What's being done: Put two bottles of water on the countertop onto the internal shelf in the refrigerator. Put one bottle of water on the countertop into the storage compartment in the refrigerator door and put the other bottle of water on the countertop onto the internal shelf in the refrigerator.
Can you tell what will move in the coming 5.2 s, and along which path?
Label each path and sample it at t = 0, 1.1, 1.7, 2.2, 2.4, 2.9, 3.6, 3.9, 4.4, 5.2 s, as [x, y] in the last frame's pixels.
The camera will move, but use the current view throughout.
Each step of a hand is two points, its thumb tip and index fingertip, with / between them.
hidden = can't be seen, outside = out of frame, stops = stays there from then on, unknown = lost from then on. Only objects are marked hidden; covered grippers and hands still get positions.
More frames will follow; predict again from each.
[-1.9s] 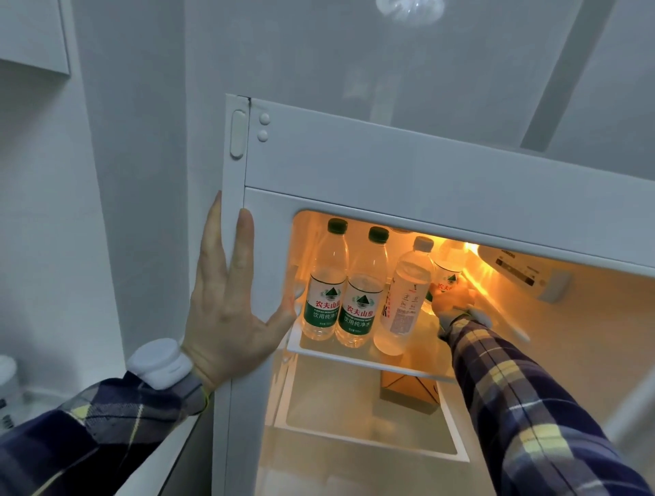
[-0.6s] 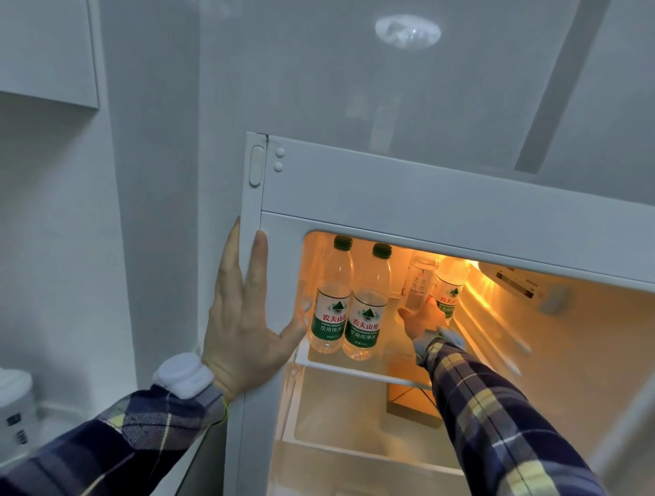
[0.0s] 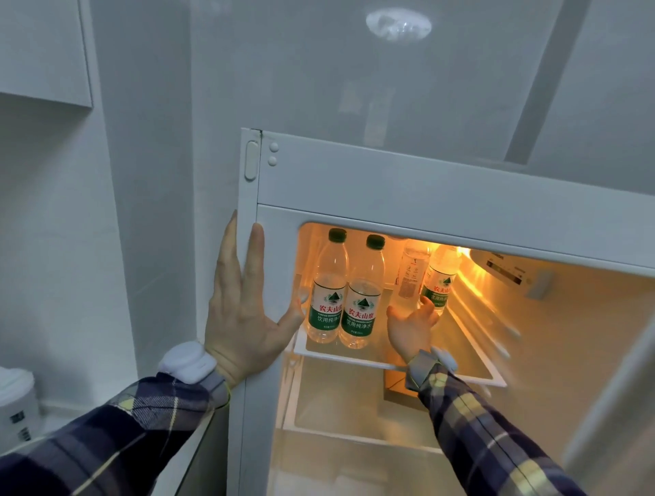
green-label water bottle: [362, 294] [382, 277] stops
green-label water bottle: [329, 288] [329, 288] [328, 285] [344, 270] [341, 267] [336, 268] stops
left hand: [298, 286]/[250, 225] [298, 286]/[251, 224] [297, 289]/[249, 224] [297, 287]/[251, 224] [295, 288]/[250, 225] [297, 294]/[251, 225] outside outside unknown
right hand: [391, 307]/[419, 298] [362, 299]/[387, 295] [311, 328]/[334, 302] [328, 296]/[350, 291] [329, 291]/[350, 287] [332, 320]/[348, 303] outside/[266, 425] outside unknown

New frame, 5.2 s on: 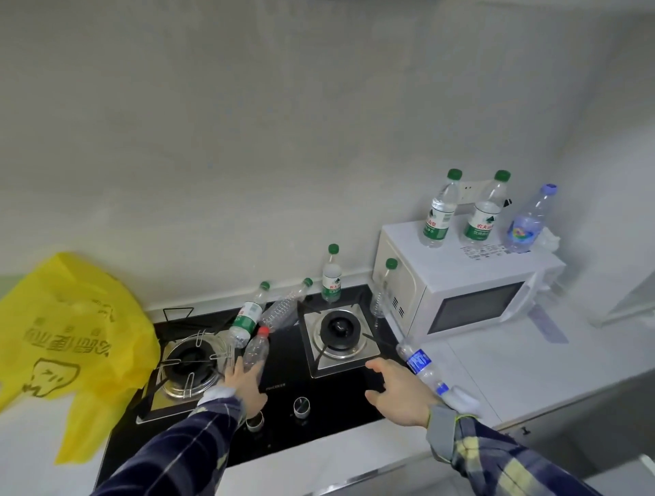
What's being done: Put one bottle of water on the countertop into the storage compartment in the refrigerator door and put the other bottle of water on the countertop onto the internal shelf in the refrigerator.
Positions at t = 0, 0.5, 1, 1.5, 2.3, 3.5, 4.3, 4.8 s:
red-cap clear bottle: [256, 353] [272, 363] [348, 374] [386, 377] [390, 375] outside outside hidden
green-label water bottle: [249, 315] [249, 315] [249, 315] [254, 309] [268, 345] outside outside hidden
left hand: [263, 397]/[260, 358] [282, 399]/[284, 388] [329, 416]/[347, 408] [261, 345]/[258, 326] [280, 353]/[253, 353] [619, 378]/[601, 322] outside unknown
right hand: [365, 390]/[367, 360] [371, 404]/[371, 378] [342, 359]/[359, 354] [376, 377]/[389, 360] [382, 374]/[396, 360] outside outside unknown

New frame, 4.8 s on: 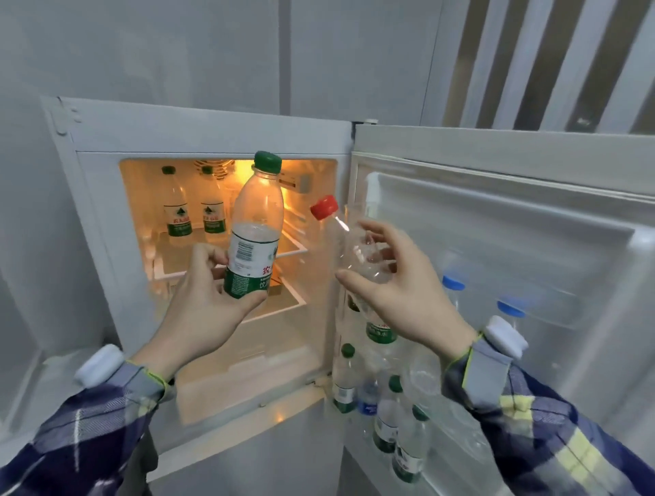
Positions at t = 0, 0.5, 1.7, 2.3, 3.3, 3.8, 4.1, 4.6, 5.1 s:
red-cap clear bottle: [355, 248] [455, 192] [480, 242] stops
green-label water bottle: [254, 231] [269, 239] [346, 458] [406, 467] [445, 481] [448, 481] [447, 490] outside outside
left hand: [266, 296]/[231, 265] [282, 304]/[244, 271] outside/[333, 433] [422, 493]/[406, 442] outside/[425, 478] outside/[427, 477] outside/[422, 485] outside/[427, 487] outside
right hand: [339, 273]/[356, 222] [441, 219]/[464, 172] [392, 405]/[387, 385] [453, 420]/[449, 411] [481, 441]/[474, 436] [482, 446]/[474, 440] [482, 448]/[474, 442] [485, 449]/[475, 442] [465, 453]/[456, 449]

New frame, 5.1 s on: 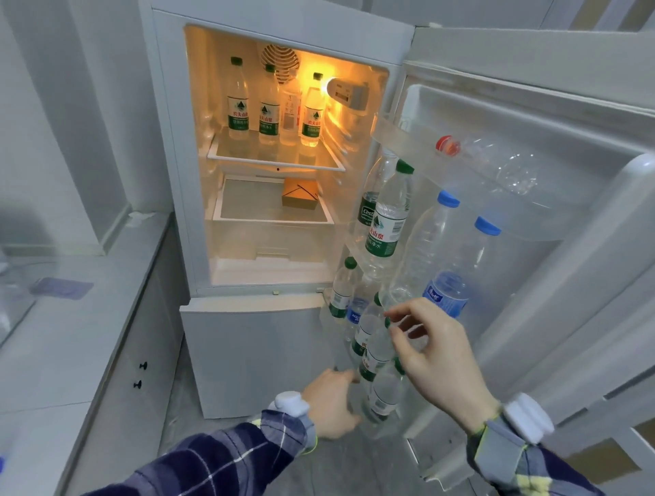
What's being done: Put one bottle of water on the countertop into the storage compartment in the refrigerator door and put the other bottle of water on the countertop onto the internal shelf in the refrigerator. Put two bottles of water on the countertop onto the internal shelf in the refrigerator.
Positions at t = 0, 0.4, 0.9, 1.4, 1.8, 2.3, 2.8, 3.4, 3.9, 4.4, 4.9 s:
unlabeled green-cap bottle: hidden hidden outside outside outside outside outside outside outside outside [48, 251]
unlabeled green-cap bottle: hidden hidden outside outside outside outside outside outside outside outside [121, 277]
left hand: [358, 411]/[357, 375] [249, 413]/[246, 381] outside outside outside outside outside outside unknown
right hand: [395, 331]/[386, 321] [259, 348]/[249, 337] [49, 425]/[33, 414] outside outside outside outside outside outside outside [110, 245]/[93, 229]

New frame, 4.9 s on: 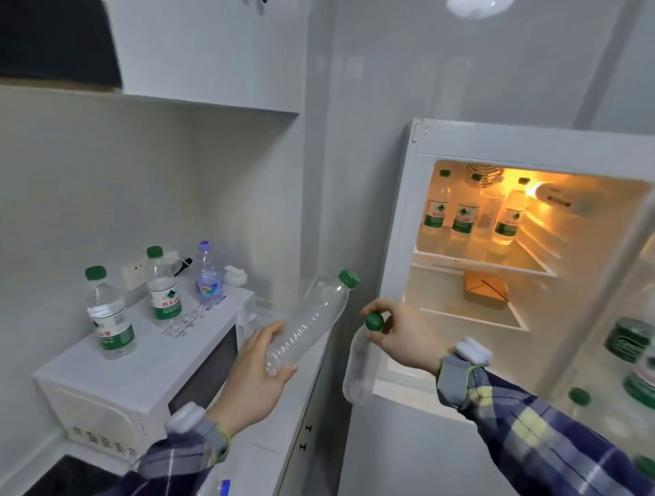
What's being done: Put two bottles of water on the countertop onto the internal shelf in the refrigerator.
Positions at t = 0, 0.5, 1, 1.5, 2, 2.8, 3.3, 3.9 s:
unlabeled green-cap bottle: [309, 324] [389, 284] [429, 262] [444, 241] [467, 223] [477, 215] [474, 212] [472, 226]
unlabeled green-cap bottle: [362, 361] [444, 288] [499, 265] [521, 245] [531, 228] stops
left hand: [290, 368]/[281, 327] [373, 323]/[364, 288] [415, 303]/[407, 272] [433, 283]/[428, 257] [455, 263]/[448, 240] [466, 256]/[458, 233] [462, 255]/[454, 233] [463, 266]/[456, 243]
right hand: [368, 335]/[360, 320] [456, 257]/[458, 240] [507, 237]/[516, 221] [532, 212]/[541, 199] [540, 201]/[547, 190] [520, 220]/[548, 216] [521, 220]/[555, 220] [475, 253]/[482, 228]

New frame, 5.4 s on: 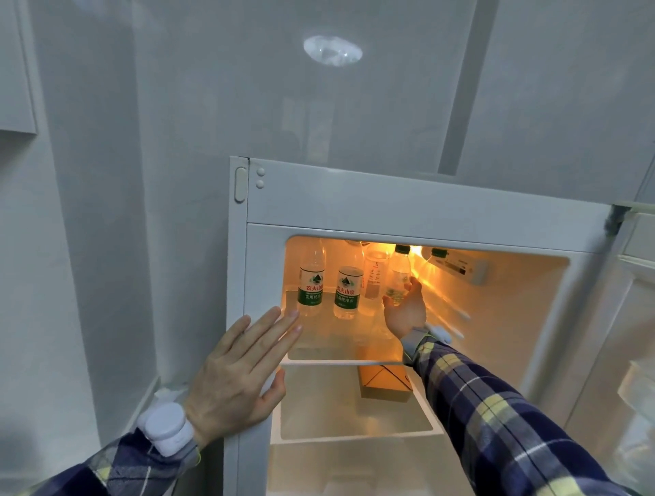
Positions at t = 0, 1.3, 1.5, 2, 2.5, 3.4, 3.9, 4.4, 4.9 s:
unlabeled green-cap bottle: [399, 286] [413, 328] [413, 328] hidden hidden hidden hidden hidden hidden
left hand: [283, 364]/[292, 318] outside/[245, 485] outside unknown
right hand: [384, 297]/[411, 278] [287, 483]/[290, 432] outside/[234, 493] outside unknown

